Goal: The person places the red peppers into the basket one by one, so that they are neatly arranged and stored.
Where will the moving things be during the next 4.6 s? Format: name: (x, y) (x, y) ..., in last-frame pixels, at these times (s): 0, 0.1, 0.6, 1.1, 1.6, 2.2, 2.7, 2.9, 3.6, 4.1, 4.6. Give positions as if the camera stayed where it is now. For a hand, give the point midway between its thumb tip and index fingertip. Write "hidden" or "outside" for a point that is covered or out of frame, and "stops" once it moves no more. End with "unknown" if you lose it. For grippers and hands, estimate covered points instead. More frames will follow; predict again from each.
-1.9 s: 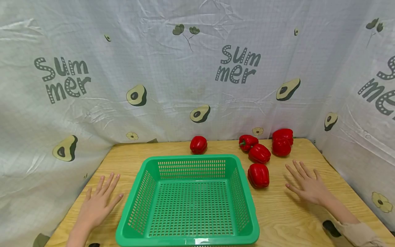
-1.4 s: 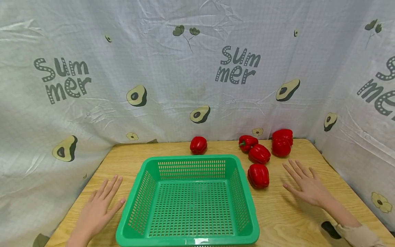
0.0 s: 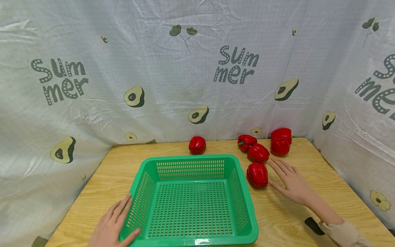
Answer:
red bell pepper: (257, 175) (257, 175) (257, 175) (257, 175) (257, 176) (256, 181) (258, 183) (259, 182) (259, 165) (246, 165) (233, 168)
right hand: (264, 171) (263, 171) (257, 164) (251, 166) (250, 169) (249, 181) (249, 182) (249, 183) (248, 166) (236, 165) (223, 169)

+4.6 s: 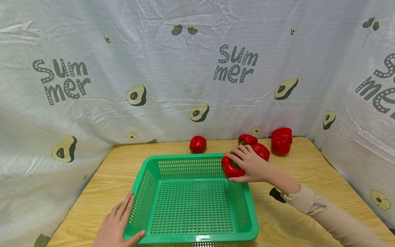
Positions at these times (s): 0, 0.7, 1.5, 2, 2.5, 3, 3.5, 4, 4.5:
red bell pepper: (234, 167) (226, 172) (221, 174) stops
right hand: (223, 167) (217, 174) (213, 178) (214, 179) (213, 178) (214, 167) (216, 140) (205, 136) (198, 141)

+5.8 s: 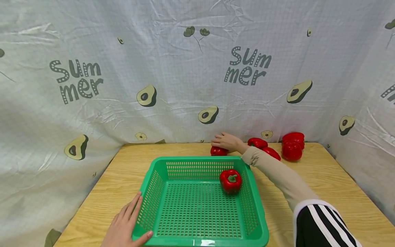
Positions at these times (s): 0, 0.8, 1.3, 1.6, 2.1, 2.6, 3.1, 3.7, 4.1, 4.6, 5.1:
red bell pepper: (219, 150) (227, 146) (234, 140) (238, 139) (240, 147) (242, 159) (238, 179) (235, 197) (236, 202) stops
right hand: (216, 150) (222, 147) (228, 143) (231, 142) (232, 150) (233, 162) (228, 181) (225, 201) (227, 206) stops

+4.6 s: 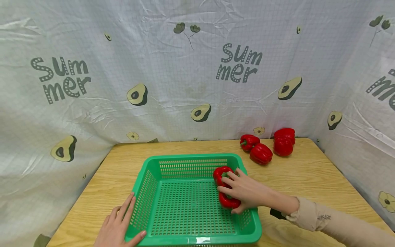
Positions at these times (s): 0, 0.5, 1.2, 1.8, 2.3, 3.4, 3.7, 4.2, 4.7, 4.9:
right hand: (221, 201) (220, 202) (218, 202) (218, 202) (226, 197) (258, 161) (262, 153) (257, 150) (254, 149) (253, 150)

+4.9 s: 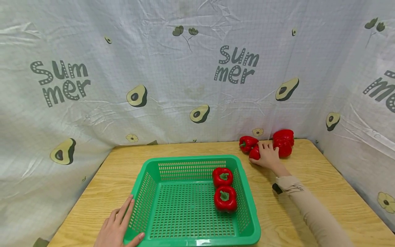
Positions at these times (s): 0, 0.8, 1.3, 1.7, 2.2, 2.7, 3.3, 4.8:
red bell pepper: (258, 154) (260, 156) (262, 158) (261, 158) (259, 160) (256, 161) (251, 158) (217, 170)
right hand: (252, 152) (254, 155) (256, 156) (255, 158) (253, 159) (248, 159) (242, 158) (208, 169)

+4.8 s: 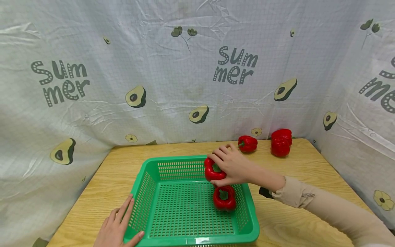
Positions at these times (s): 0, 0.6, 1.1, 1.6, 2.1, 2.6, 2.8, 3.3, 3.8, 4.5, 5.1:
red bell pepper: (216, 169) (206, 170) (201, 172) (202, 173) (202, 175) (201, 176) stops
right hand: (207, 168) (197, 170) (192, 172) (193, 174) (194, 178) (194, 180) (194, 181) (195, 184) (196, 181) (203, 179) (207, 180)

